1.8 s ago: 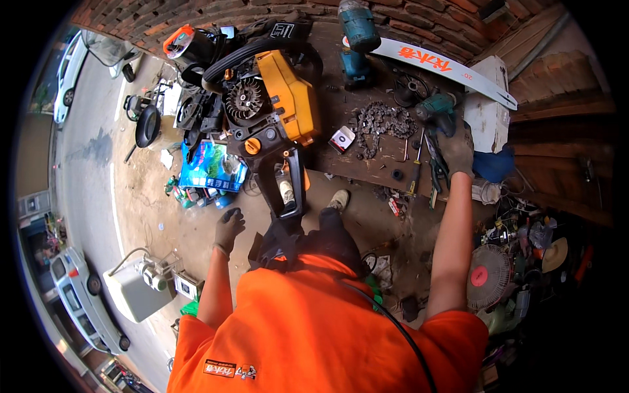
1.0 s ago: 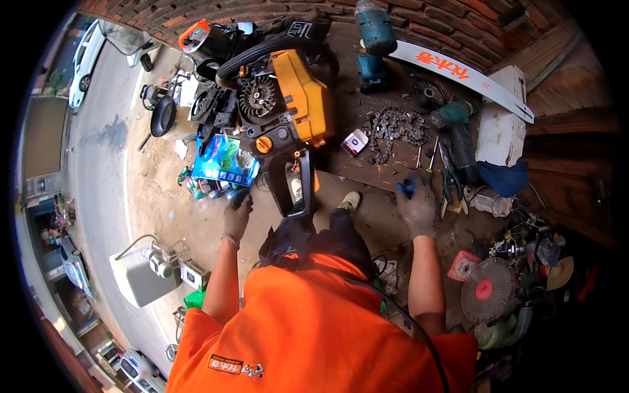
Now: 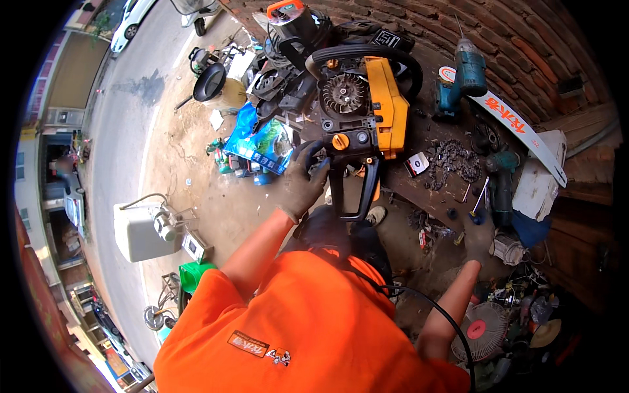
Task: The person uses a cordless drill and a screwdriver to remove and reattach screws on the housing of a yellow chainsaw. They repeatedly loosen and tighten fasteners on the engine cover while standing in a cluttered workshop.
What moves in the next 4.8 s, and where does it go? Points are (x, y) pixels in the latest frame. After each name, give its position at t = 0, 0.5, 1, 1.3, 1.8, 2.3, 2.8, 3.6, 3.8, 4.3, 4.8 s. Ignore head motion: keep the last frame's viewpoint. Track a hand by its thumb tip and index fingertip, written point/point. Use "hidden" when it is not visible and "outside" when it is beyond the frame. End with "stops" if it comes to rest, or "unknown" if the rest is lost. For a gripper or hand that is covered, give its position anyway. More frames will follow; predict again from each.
black and yellow screwdriver: (474, 212) (414, 189) (398, 170) (403, 155) (404, 148) (392, 162) (386, 172) (461, 231) (471, 225) (470, 205) (470, 205)
yellow and black chainsaw body: (362, 106) (368, 106) (370, 106) (371, 105) (376, 107) (377, 114) (369, 105) (363, 107) stops
left hand: (328, 163)/(323, 145) (374, 159)/(370, 127) (378, 159)/(374, 131) (380, 159)/(376, 133) (381, 161)/(377, 135) (379, 169)/(380, 143) (371, 162)/(373, 138) (410, 194)/(418, 183) (447, 195)/(446, 191) (444, 184)/(449, 174) (378, 201)/(383, 182)
right hand: (468, 216)/(476, 211) (420, 203)/(419, 177) (406, 180)/(402, 165) (412, 146)/(410, 146) (409, 139)/(400, 150) (395, 168)/(398, 160) (390, 199)/(391, 172) (449, 238)/(465, 221) (464, 229)/(481, 214) (477, 230)/(487, 229) (458, 218)/(468, 215)

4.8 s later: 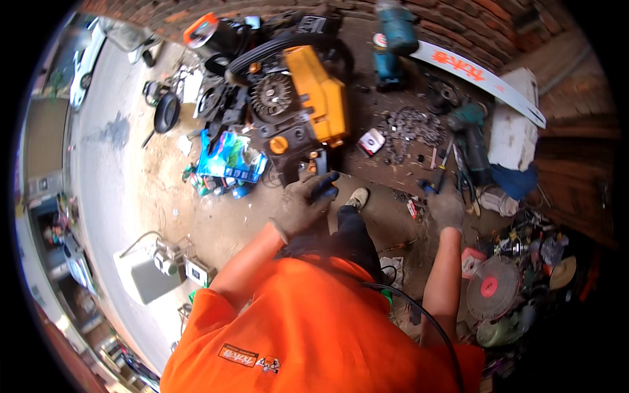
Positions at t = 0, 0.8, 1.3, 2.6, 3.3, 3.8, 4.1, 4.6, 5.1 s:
black and yellow screwdriver: (442, 169) (322, 157) (301, 145) (291, 131) (269, 128) (264, 126) (261, 125) (256, 123) (254, 132)
yellow and black chainsaw body: (295, 102) (297, 98) (298, 99) (301, 101) (301, 98) (297, 96) (295, 99) (276, 100) (284, 99)
left hand: (334, 194)/(335, 173) (323, 150)/(304, 108) (318, 148)/(311, 120) (315, 146)/(315, 127) (307, 143)/(307, 125) (306, 139)/(306, 128) (304, 139)/(307, 126) (286, 135)/(303, 117) (300, 140)/(314, 119)
right hand: (432, 185)/(444, 180) (349, 188)/(361, 164) (323, 155)/(336, 147) (296, 135)/(322, 124) (258, 138)/(290, 125) (288, 139)/(297, 113) (269, 142)/(275, 112) (268, 135)/(269, 97) (261, 132)/(257, 103)

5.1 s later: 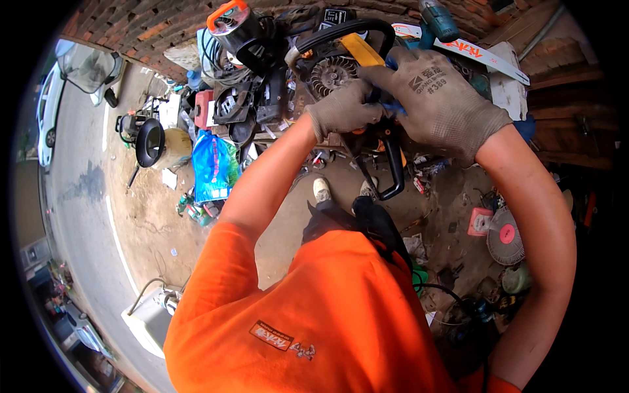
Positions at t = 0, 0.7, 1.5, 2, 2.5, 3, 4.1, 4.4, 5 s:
black and yellow screwdriver: (381, 100) hidden hidden hidden (388, 104) (386, 107) (391, 101) (393, 107) (390, 108)
left hand: (385, 116)/(388, 97) (389, 115)/(389, 100) (385, 114)/(393, 93) (389, 106)/(393, 82) (381, 114)/(390, 101) (382, 119)/(391, 104) (384, 112)/(385, 101) stops
right hand: (388, 100)/(379, 72) (390, 99)/(381, 80) (385, 105)/(380, 77) (400, 112)/(382, 82) (400, 105)/(388, 87) (400, 108)/(382, 78) (400, 99)/(387, 70) (400, 102)/(382, 71) (408, 109)/(398, 81)

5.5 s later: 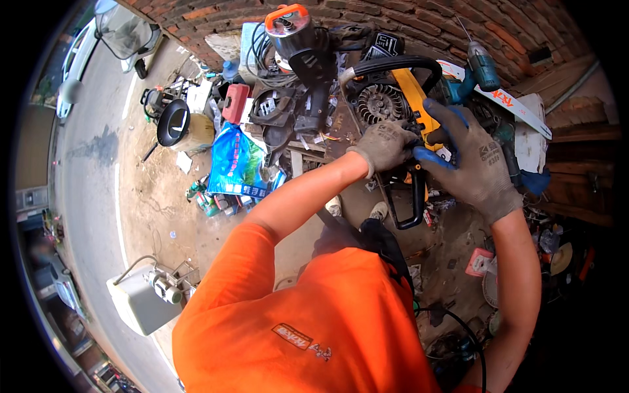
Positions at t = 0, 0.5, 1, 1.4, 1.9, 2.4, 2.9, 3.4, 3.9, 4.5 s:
black and yellow screwdriver: (429, 145) (434, 147) (501, 205) (497, 227) (499, 203) (489, 179) stops
dark-handled needle-nose pliers: hidden hidden (502, 184) (502, 184) (502, 184) (502, 184) (502, 184) (498, 180) (522, 216) (436, 164)
yellow and black chainsaw body: (398, 112) (400, 111) (398, 115) (395, 113) (389, 110) (384, 111) (391, 115) (391, 115) (391, 115) (400, 112)
left hand: (409, 153)/(415, 140) (408, 150)/(411, 137) (405, 154)/(409, 137) (409, 160)/(404, 136) (405, 142)/(392, 129) (387, 139)/(376, 137) (462, 168)/(458, 162) (425, 180)/(421, 173) (393, 181)/(385, 165) (415, 166)/(404, 135)
right hand: (440, 155)/(434, 117) (452, 158)/(438, 125) (519, 226)/(524, 210) (507, 245)/(510, 233) (493, 218)/(499, 210) (494, 201)/(498, 192) (494, 199)/(502, 194) (488, 193)/(497, 189) (508, 235)/(506, 225) (459, 183)/(461, 171)

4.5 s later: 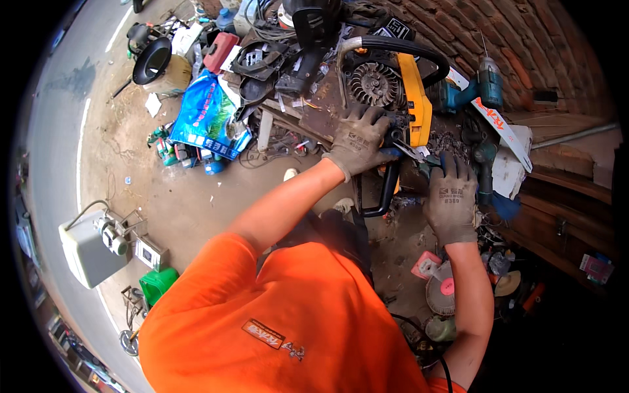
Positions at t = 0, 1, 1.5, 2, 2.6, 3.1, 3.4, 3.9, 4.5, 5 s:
dark-handled needle-nose pliers: (418, 157) (404, 143) (411, 155) (403, 161) (422, 160) (405, 151) (410, 146) (397, 130) (407, 128) (416, 138)
left hand: (392, 155)/(389, 120) (400, 158)/(395, 128) (397, 161)/(394, 125) (382, 153)/(384, 123) (388, 153)/(383, 121) (388, 161)/(388, 129) (391, 161)/(390, 132) (388, 162)/(389, 141) (393, 163)/(391, 143) (390, 160)/(384, 141)
right hand: (434, 183)/(439, 172) (427, 182)/(432, 176) (420, 180)/(427, 179) (400, 185)/(395, 181) (429, 192)/(414, 185) (427, 188)/(403, 177) (439, 177)/(415, 174) (425, 173)/(402, 162) (450, 176)/(418, 160) (430, 185)/(417, 182)

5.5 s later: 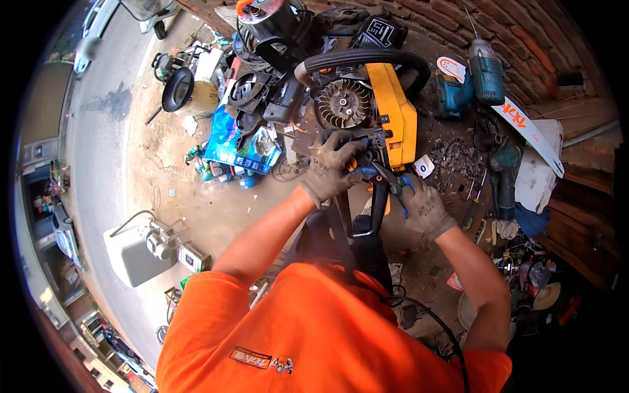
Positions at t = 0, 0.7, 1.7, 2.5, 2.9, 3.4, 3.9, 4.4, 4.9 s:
dark-handled needle-nose pliers: (392, 181) (388, 186) (403, 170) (390, 180) (385, 179) (374, 171) (370, 163) stops
yellow and black chainsaw body: (366, 116) (362, 114) (379, 117) (365, 115) (368, 119) (363, 116) (360, 112) (366, 115) (365, 114)
left hand: (367, 175)/(363, 143) (359, 163)/(367, 143) (386, 181)/(383, 146) (365, 173)/(363, 143) (361, 170)/(359, 144) (349, 167)/(349, 145) (344, 164)/(345, 144) (359, 165)/(365, 147) (358, 164)/(359, 149)
right hand: (402, 204)/(405, 192) (391, 217)/(383, 203) (411, 156)/(407, 174) (392, 208)/(395, 185) (387, 201)/(393, 187) (373, 200)/(387, 182) (371, 197)/(383, 181) (377, 188)/(388, 172) (370, 179)/(384, 175)

